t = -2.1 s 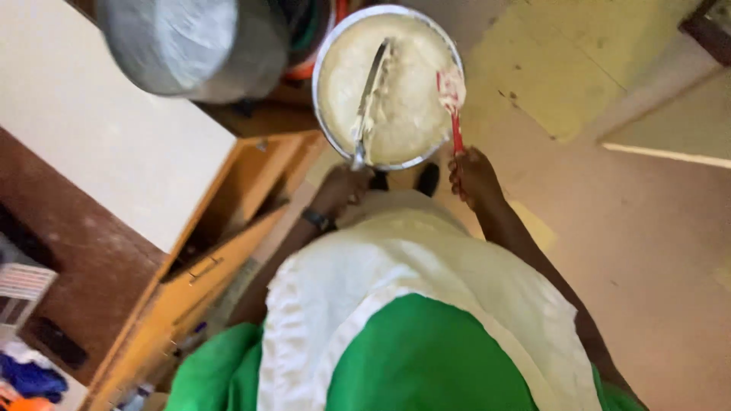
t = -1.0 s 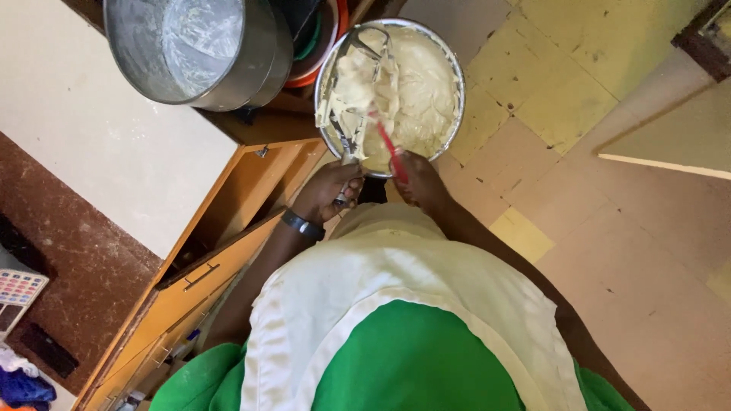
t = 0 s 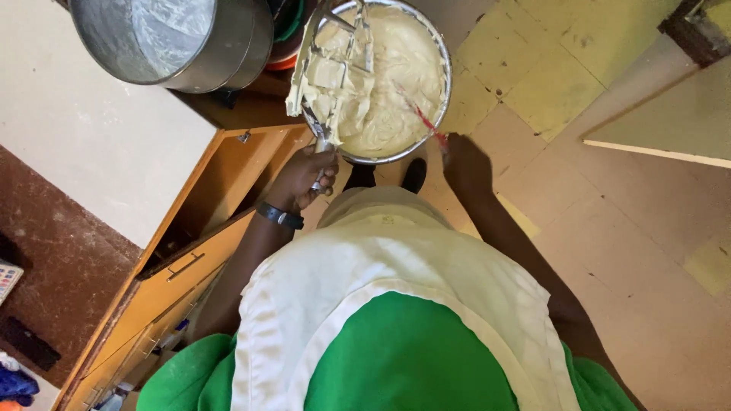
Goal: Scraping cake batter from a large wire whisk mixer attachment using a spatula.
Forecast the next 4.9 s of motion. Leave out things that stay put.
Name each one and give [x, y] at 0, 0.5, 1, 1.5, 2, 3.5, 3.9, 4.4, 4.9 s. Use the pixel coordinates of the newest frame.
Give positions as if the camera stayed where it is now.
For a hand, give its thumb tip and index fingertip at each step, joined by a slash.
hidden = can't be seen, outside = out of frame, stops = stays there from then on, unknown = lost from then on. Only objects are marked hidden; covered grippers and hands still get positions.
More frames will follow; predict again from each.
metal mixer paddle attachment: [338, 71] [341, 77] [351, 79] [343, 65] [360, 68] [369, 68] [349, 63] [361, 64] [341, 56]
red spatula: [420, 114] [417, 112] [413, 108] [394, 128] [409, 115] [400, 121] [440, 146] [406, 119] [416, 117]
left hand: [336, 154]/[335, 155] [333, 164]/[332, 164] [339, 168]/[337, 169] [339, 151]/[339, 151] [347, 158]/[345, 156] [358, 148]/[355, 145] [354, 143]/[350, 140] [349, 144]/[348, 139] [349, 136]/[349, 131]
right hand: [441, 151]/[446, 144] [469, 140]/[454, 123] [445, 135]/[434, 121] [440, 152]/[427, 134] [440, 131]/[433, 117] [447, 135]/[432, 130] [478, 172]/[462, 155] [445, 139]/[440, 144] [442, 153]/[438, 145]

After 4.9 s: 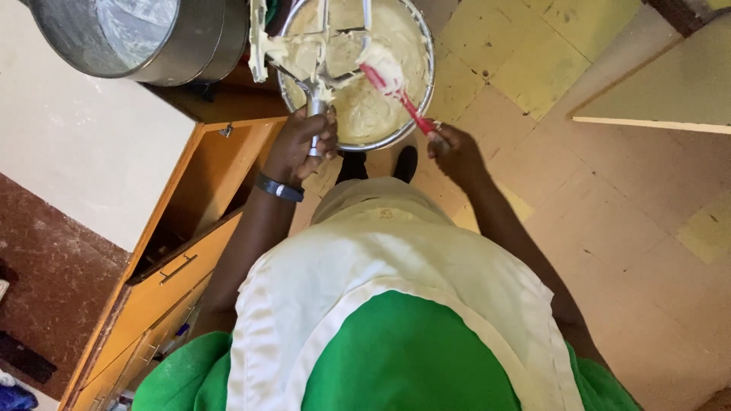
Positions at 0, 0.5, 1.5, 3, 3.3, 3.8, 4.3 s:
metal mixer paddle attachment: [319, 37] [313, 41] [307, 54] [352, 55] [345, 57] [348, 59] [322, 70]
red spatula: [402, 98] [391, 112] [418, 107] [381, 112] [400, 114] [378, 115] [424, 96]
left hand: [333, 120]/[333, 115] [335, 113]/[333, 111] [333, 140]/[327, 142] [347, 154]/[350, 149] [338, 156]/[340, 154] [334, 168]/[338, 163] [325, 161]/[324, 160]
right hand: [430, 134]/[425, 126] [417, 147]/[404, 142] [447, 145]/[440, 129] [424, 136]/[418, 128] [434, 139]/[430, 132] [414, 135]/[412, 132] [459, 134]/[451, 113]

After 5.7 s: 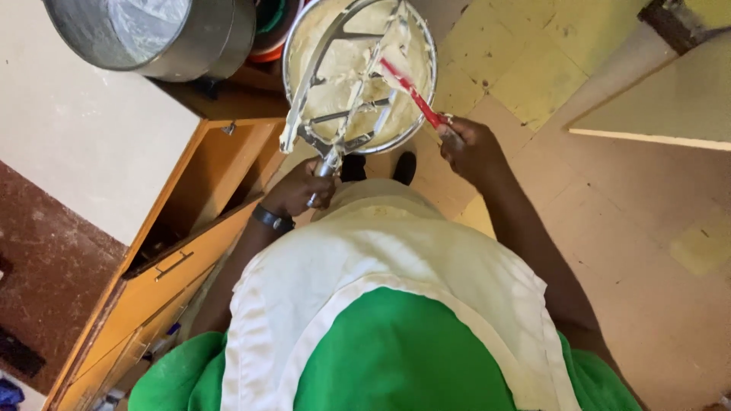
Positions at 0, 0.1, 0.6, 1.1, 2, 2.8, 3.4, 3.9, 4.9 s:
metal mixer paddle attachment: [352, 82] [349, 78] [349, 81] [333, 79] [347, 85] [347, 79] [333, 81] stops
red spatula: [415, 96] [424, 88] [416, 90] [424, 90] [434, 69] [390, 91] [428, 94] [404, 122] [503, 66]
left hand: [335, 185]/[333, 177] [336, 186]/[334, 177] [338, 188]/[337, 179] [331, 184]/[328, 179] [340, 188]/[336, 184] [354, 176]/[353, 176] [337, 170]/[338, 170] [347, 182]/[341, 181] [337, 153]/[326, 150]
right hand: [444, 128]/[436, 120] [451, 128]/[443, 116] [440, 125]/[438, 115] [454, 132]/[446, 110] [464, 113]/[456, 100] [414, 130]/[407, 129] [457, 133]/[454, 115] [452, 156]/[443, 145] [526, 120]/[527, 118]

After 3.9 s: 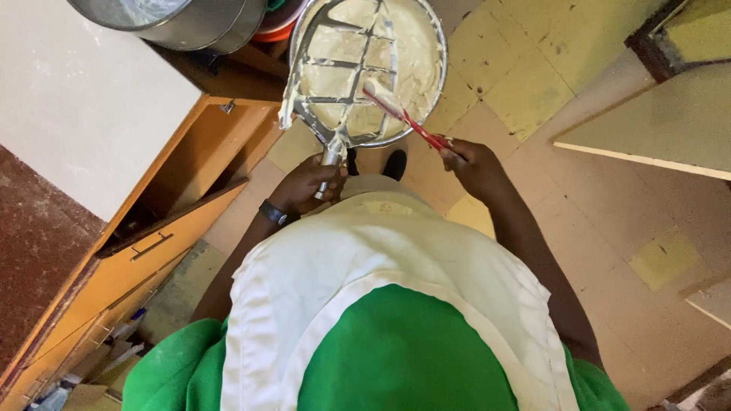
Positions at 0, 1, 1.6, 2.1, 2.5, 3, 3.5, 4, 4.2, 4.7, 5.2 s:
metal mixer paddle attachment: [348, 71] [343, 68] [351, 85] [353, 74] [340, 65] [328, 60] [335, 65] [335, 72] [334, 73] [331, 70] [325, 57]
red spatula: [408, 119] [513, 73] [451, 90] [405, 71] [397, 121] [395, 94] [401, 87] [400, 92] [416, 67] [411, 80] [422, 83]
left hand: [347, 173]/[341, 171] [338, 143]/[326, 139] [340, 162]/[338, 166] [342, 167]/[334, 172] [331, 172]/[320, 175] [326, 166]/[319, 167] [322, 177]/[317, 177] [333, 180]/[324, 185] [330, 181]/[322, 186] [327, 183]/[317, 189] [330, 167]/[321, 175]
right hand: [453, 156]/[444, 145] [529, 127]/[530, 126] [467, 133]/[464, 127] [436, 105]/[433, 102] [430, 152]/[417, 151] [432, 128]/[420, 138] [438, 121]/[423, 130] [432, 122]/[416, 121] [438, 104]/[414, 97] [437, 112]/[434, 104] [454, 124]/[447, 101]

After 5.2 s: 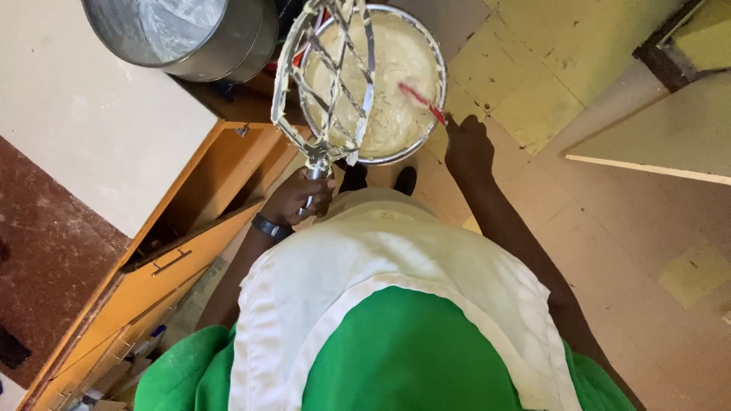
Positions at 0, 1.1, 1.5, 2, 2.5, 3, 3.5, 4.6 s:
metal mixer paddle attachment: [329, 82] [334, 79] [328, 69] [341, 68] [344, 74] [311, 64] [305, 67] [342, 72]
red spatula: [424, 102] [419, 107] [402, 103] [391, 123] [390, 126] [379, 151] [379, 131] [373, 148]
left hand: [336, 184]/[328, 191] [339, 175]/[330, 180] [336, 167]/[327, 172] [338, 168]/[331, 170] [344, 168]/[337, 171] [342, 156]/[335, 162] [339, 157]/[331, 166] [344, 177]/[334, 181]
right hand: [456, 140]/[448, 117] [455, 137]/[451, 137] [437, 138]/[425, 135] [432, 155]/[419, 141] [415, 158]/[402, 146] [409, 176]/[394, 174] [419, 164]/[406, 158] [426, 169]/[415, 170]

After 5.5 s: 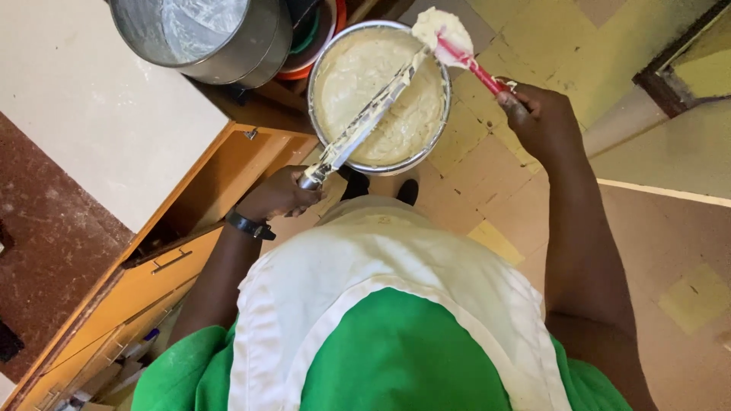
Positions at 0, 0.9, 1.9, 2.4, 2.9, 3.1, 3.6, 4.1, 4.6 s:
metal mixer paddle attachment: [371, 114] [347, 95] [360, 93] [355, 84] [367, 113] [370, 111] [366, 105] [371, 122] [373, 118]
red spatula: [468, 63] [439, 101] [439, 69] [505, 85] [459, 106] [456, 107] [455, 100] [434, 87] [435, 83]
left hand: [321, 199]/[319, 194] [328, 186]/[322, 188] [347, 198]/[332, 204] [343, 175]/[336, 177] [361, 186]/[352, 181] [360, 186]/[356, 185] [352, 189]/[347, 187] [337, 192]/[332, 183] [335, 185]/[327, 171]
right hand: [506, 96]/[499, 87] [460, 145]/[458, 125] [469, 122]/[459, 116] [517, 132]/[502, 113] [477, 137]/[475, 132] [473, 141]/[472, 133] [469, 137]/[461, 129] [476, 119]/[463, 111] [463, 119]/[457, 109]

